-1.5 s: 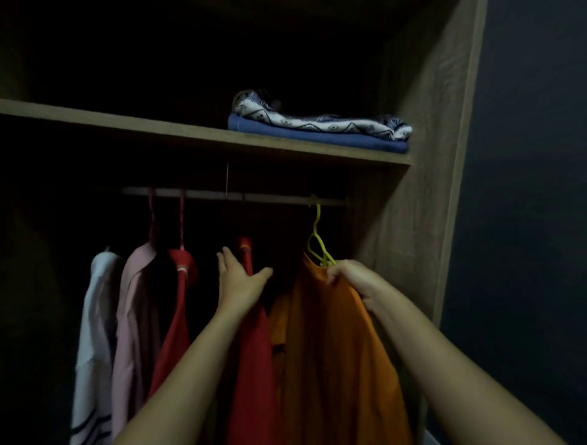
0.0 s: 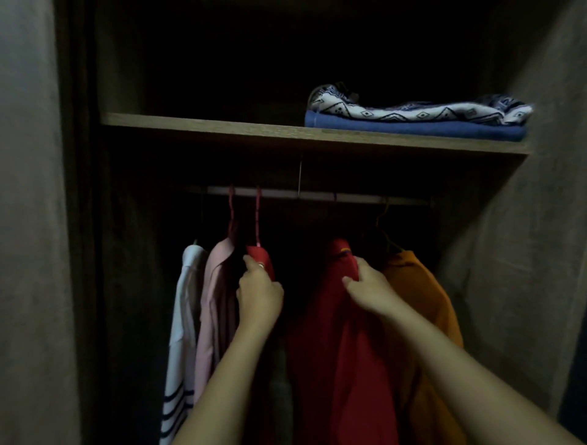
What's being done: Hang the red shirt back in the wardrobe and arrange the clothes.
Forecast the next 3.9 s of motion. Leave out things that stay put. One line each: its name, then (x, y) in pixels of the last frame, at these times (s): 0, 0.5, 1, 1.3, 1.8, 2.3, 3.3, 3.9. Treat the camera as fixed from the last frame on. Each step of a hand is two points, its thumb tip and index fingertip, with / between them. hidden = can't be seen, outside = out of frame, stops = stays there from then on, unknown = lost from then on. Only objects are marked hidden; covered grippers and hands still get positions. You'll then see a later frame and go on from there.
red shirt with orange trim: (344, 353) (336, 360) (337, 367) (343, 368) (343, 368) (343, 368) hidden hidden
red polo shirt with white trim: (263, 344) (282, 387) (272, 369) (270, 368) (270, 368) (270, 368) hidden hidden
wooden sliding wardrobe door: (32, 257) (32, 257) (32, 257) (32, 257) outside outside (288, 386) (350, 396)
left hand: (268, 284)/(249, 257) (282, 335)/(272, 307) outside/(245, 413) outside/(126, 417) outside/(70, 411) outside/(94, 408) outside/(438, 426) outside/(512, 433)
right hand: (345, 275)/(348, 257) (345, 339)/(352, 317) outside/(358, 411) outside outside outside outside outside

